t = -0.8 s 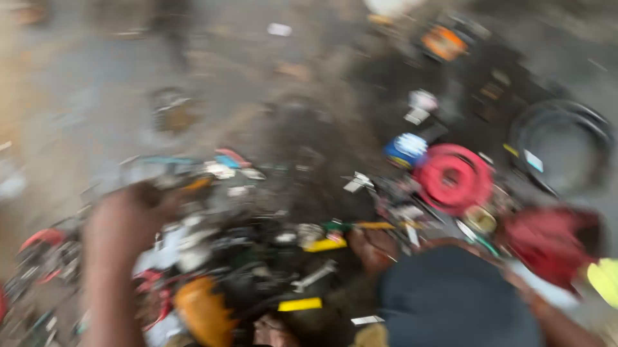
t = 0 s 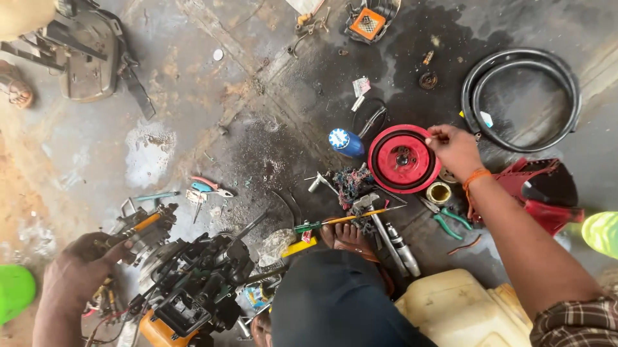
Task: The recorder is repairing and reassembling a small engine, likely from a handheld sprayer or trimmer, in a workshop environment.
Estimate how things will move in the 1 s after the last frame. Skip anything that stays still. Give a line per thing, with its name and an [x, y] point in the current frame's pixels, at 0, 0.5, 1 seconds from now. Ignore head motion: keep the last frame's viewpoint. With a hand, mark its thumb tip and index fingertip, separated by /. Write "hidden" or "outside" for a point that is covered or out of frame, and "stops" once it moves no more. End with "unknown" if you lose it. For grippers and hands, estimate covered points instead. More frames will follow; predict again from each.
small metal engine part with orange piece: [143, 231] [145, 215] [87, 238]
black rubber sealing ring: [404, 160] [414, 152] hidden
left hand: [128, 244]/[112, 242] [135, 232]/[123, 231] [93, 236]/[69, 235]
right hand: [428, 140]/[431, 133] [410, 154]/[413, 148] [321, 118]/[318, 107]

